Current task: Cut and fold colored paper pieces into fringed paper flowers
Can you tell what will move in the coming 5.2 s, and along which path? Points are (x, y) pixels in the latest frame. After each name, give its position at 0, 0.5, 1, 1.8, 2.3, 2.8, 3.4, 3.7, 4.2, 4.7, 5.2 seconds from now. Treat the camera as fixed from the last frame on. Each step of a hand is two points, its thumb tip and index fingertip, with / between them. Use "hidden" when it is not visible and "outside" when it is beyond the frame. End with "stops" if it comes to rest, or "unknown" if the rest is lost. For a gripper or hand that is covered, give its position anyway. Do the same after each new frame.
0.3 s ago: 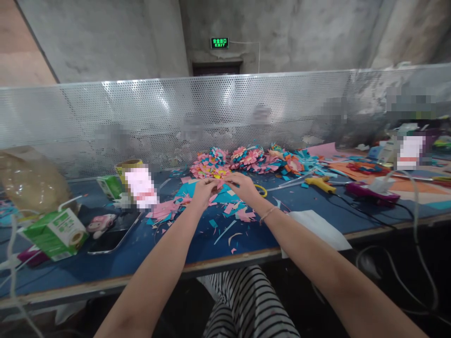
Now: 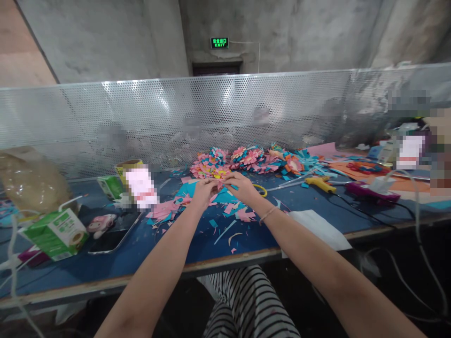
left hand: (221, 181)/(219, 182) (221, 181)/(220, 184) (221, 182)/(221, 183) (226, 185)/(223, 186) (221, 184)/(218, 185) (224, 185)/(220, 185) (226, 188)/(224, 188) (227, 189)/(224, 190) (228, 187)/(226, 191) (228, 189)/(225, 195) (221, 182)/(223, 187)
right hand: (226, 185)/(220, 185) (228, 179)/(225, 178) (225, 183)/(227, 190) (226, 181)/(230, 189) (225, 184)/(222, 178) (226, 183)/(226, 183) (225, 183)/(227, 180) (226, 183)/(227, 182) stops

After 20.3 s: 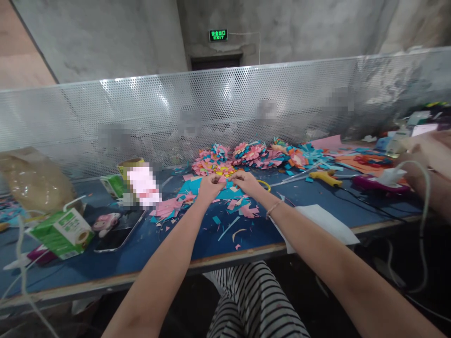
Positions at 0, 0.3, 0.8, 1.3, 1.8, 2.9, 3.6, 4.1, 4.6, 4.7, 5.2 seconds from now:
left hand: (227, 184)/(225, 182) (229, 184)/(225, 178) (233, 185)/(225, 182) (228, 180)/(227, 182) (231, 180)/(229, 183) (229, 179)/(226, 179) (230, 180)/(229, 180) (231, 180)/(229, 180) (232, 182)/(220, 177) (232, 182)/(220, 177) (223, 172)/(225, 185)

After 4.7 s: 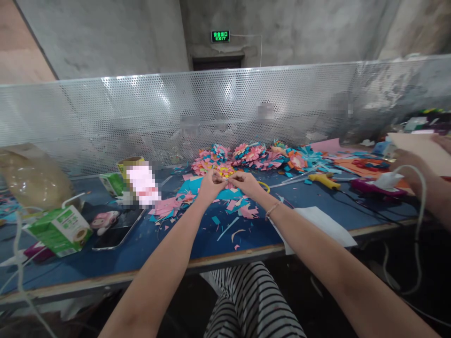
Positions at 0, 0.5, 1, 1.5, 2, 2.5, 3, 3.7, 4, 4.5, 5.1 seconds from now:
left hand: (232, 183)/(220, 178) (223, 172)/(225, 185) (224, 180)/(224, 179) (224, 180)/(224, 179) (227, 179)/(227, 179) (229, 179)/(230, 181) (226, 179)/(225, 179) (227, 179)/(226, 180) (227, 179)/(225, 180) (228, 177)/(228, 179) (229, 177)/(230, 177)
right hand: (230, 180)/(229, 183) (232, 176)/(230, 180) (228, 186)/(224, 184) (228, 184)/(226, 183) (228, 179)/(231, 173) (228, 180)/(230, 174) (228, 182)/(227, 180) (229, 183)/(224, 183) (227, 182)/(224, 182) (227, 179)/(229, 175) (227, 179)/(231, 174)

